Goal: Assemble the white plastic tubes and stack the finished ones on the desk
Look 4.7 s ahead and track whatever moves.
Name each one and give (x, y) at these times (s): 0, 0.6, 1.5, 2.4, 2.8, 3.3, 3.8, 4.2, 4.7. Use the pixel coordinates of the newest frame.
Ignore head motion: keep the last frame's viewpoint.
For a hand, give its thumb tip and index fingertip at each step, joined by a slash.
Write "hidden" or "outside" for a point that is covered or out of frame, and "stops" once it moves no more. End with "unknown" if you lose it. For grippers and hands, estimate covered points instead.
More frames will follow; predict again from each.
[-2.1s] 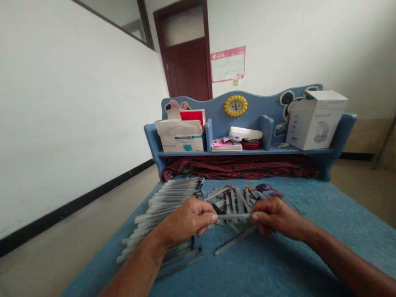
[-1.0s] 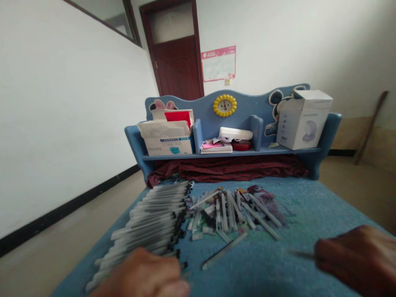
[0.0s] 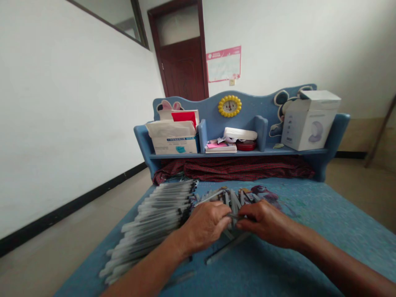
translucent white pen tube: (233, 216) (226, 203) (202, 207) (222, 223) (234, 232) (240, 207) stops
left hand: (228, 220)/(231, 220) (212, 211)/(206, 222) (194, 218)/(185, 226) (158, 273)/(157, 277) (220, 243)/(221, 243) (225, 214)/(224, 219) stops
right hand: (242, 223)/(248, 230) (263, 201)/(270, 210) (261, 227)/(271, 237) (253, 229)/(263, 241) (244, 229)/(253, 247) (259, 200)/(265, 215) (255, 200)/(261, 216) (255, 198)/(263, 215) (255, 200)/(260, 212)

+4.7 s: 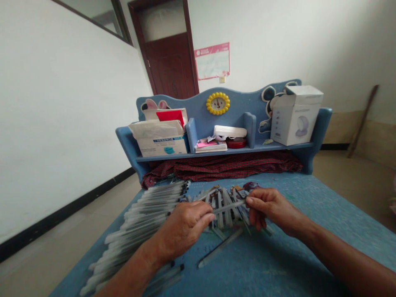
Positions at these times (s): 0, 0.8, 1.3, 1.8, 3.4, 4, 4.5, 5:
translucent white pen tube: (228, 207) (228, 209) (228, 208) (227, 209) (198, 195) (226, 226) (230, 236) (207, 261)
left hand: (213, 216)/(213, 223) (213, 216)/(213, 224) (213, 216)/(212, 224) (213, 216)/(211, 225) (189, 199)/(185, 210) (220, 229)/(217, 239) (223, 243)/(210, 256) (181, 230)/(174, 242)
right hand: (244, 199)/(250, 211) (243, 199)/(249, 212) (243, 202)/(248, 209) (244, 200)/(249, 209) (262, 187)/(266, 196) (236, 231)/(231, 220) (243, 238)/(255, 246) unknown

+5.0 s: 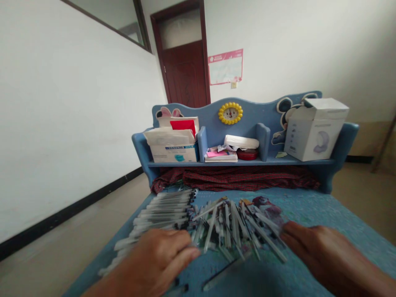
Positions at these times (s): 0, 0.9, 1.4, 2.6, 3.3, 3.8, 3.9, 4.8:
translucent white pen tube: (216, 289) outside (207, 275) (227, 224) (201, 206) (204, 209) (206, 210) (221, 229)
thin dark pen refill: hidden hidden hidden hidden (258, 197) (240, 224) hidden hidden
left hand: (190, 249)/(182, 261) outside outside (208, 235)/(213, 232) (188, 218)/(190, 217) (191, 220)/(194, 220) (193, 221)/(195, 221) (209, 239)/(212, 242)

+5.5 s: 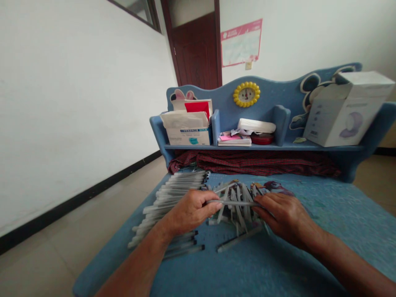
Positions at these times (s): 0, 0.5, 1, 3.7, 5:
translucent white pen tube: (234, 203) (237, 205) (236, 205) (259, 226) (179, 165)
left hand: (221, 205)/(219, 213) (223, 208)/(221, 217) (224, 208)/(222, 217) (226, 235)/(226, 235) (167, 168)/(170, 172)
right hand: (256, 208)/(256, 207) (256, 210)/(256, 208) (257, 208)/(256, 207) (283, 235)/(282, 241) (268, 228)/(261, 223)

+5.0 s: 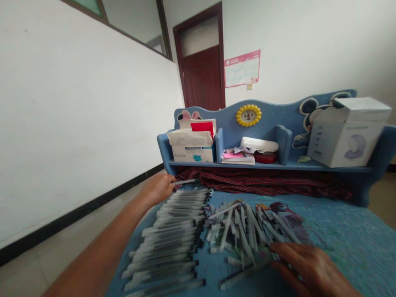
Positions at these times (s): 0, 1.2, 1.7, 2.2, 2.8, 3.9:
translucent white pen tube: (246, 273) (246, 273) (246, 273) (246, 273) (246, 273) (268, 266)
left hand: (173, 185)/(175, 190) (182, 184)/(181, 181) (177, 187)/(176, 184) (168, 263)/(168, 272) outside (251, 277)/(249, 284)

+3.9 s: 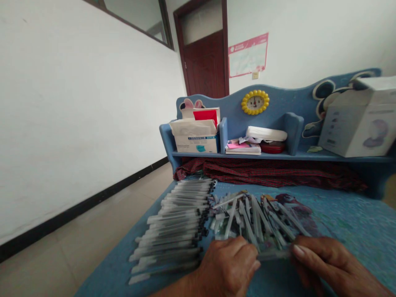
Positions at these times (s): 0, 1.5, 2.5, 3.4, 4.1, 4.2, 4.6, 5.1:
translucent white pen tube: (272, 255) (271, 256) (269, 253) (267, 249) (266, 247) stops
left hand: (256, 265)/(253, 271) (254, 264)/(252, 277) (255, 261)/(252, 273) (257, 257)/(251, 270) (254, 254)/(249, 268) (254, 254)/(249, 267) (258, 256)/(254, 268) (253, 252)/(248, 264)
right hand: (292, 251)/(308, 289) (292, 252)/(307, 286) (288, 248)/(297, 268) (286, 249)/(281, 245) (288, 236)/(288, 233) (288, 232)/(280, 222) (284, 245)/(293, 263) (293, 237)/(304, 255)

